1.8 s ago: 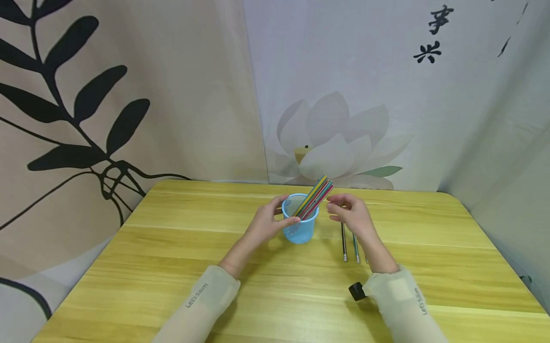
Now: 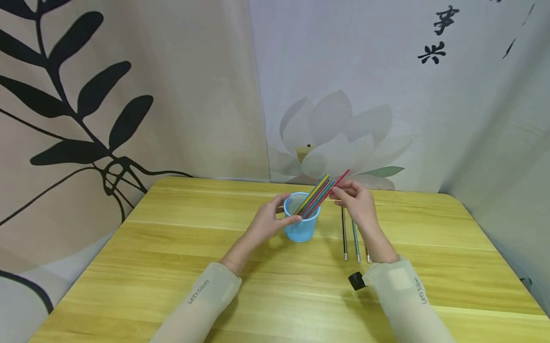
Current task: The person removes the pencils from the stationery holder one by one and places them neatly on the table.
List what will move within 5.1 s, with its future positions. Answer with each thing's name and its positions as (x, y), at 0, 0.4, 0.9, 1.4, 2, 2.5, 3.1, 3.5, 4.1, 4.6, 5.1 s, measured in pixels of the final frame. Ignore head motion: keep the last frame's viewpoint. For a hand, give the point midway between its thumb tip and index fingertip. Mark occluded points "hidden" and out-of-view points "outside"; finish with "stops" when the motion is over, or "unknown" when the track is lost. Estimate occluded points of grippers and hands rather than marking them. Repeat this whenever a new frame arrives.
red patterned pencil: (327, 194) (337, 188) (348, 182) (359, 180) (370, 186) (378, 195) (383, 208) (383, 215) (381, 222) (377, 227) (375, 231)
right hand: (329, 188) (341, 179) (354, 173) (365, 170) (374, 173) (379, 179) (381, 191) (380, 198) (375, 205) (370, 213) (369, 218)

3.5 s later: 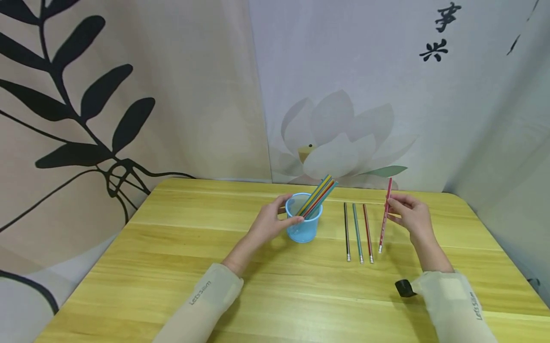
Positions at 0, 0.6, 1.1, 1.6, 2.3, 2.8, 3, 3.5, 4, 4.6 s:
red patterned pencil: (385, 215) (383, 222) (378, 227) (377, 231) (377, 233) stops
right hand: (382, 197) (378, 206) (373, 214) (371, 218) (371, 222) (370, 224) (371, 220) (367, 204) (355, 199) (341, 198)

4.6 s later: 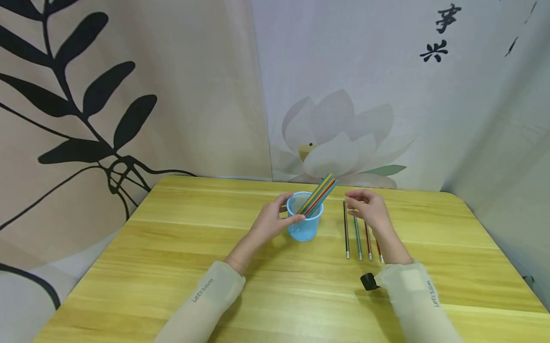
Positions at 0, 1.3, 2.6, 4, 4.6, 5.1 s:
blue striped pencil: (319, 202) (319, 202) (353, 183) (388, 196) (392, 206) (392, 214)
right hand: (341, 197) (318, 199) (358, 173) (385, 178) (385, 188) (385, 197)

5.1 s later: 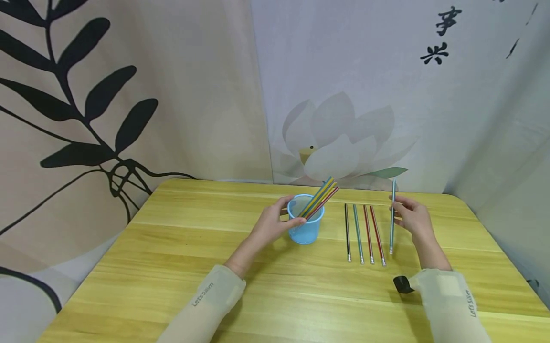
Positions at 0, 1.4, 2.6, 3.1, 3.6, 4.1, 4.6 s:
blue striped pencil: (393, 217) (388, 233) (390, 240) stops
right hand: (386, 200) (380, 220) (378, 216) (366, 207) (352, 203) (338, 204) (325, 204)

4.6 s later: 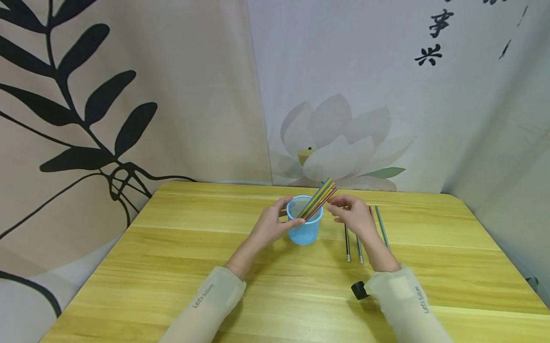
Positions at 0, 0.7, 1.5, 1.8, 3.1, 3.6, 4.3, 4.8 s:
red striped pencil: (318, 206) (318, 207) (325, 202) (328, 199) (347, 183) (359, 178) (376, 178) (384, 185)
right hand: (324, 204) (319, 204) (328, 195) (332, 192) (349, 176) (361, 168) (376, 166) (385, 170)

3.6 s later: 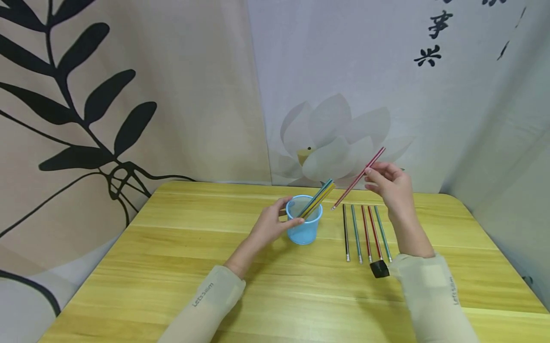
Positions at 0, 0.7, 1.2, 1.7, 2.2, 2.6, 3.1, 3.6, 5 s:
red striped pencil: (358, 178) (376, 178) (383, 185) (395, 192) (402, 197) (406, 206) (406, 214) (404, 222) (396, 234)
right hand: (361, 168) (375, 166) (384, 170) (395, 178) (403, 181) (405, 189) (403, 195) (398, 203) (385, 218)

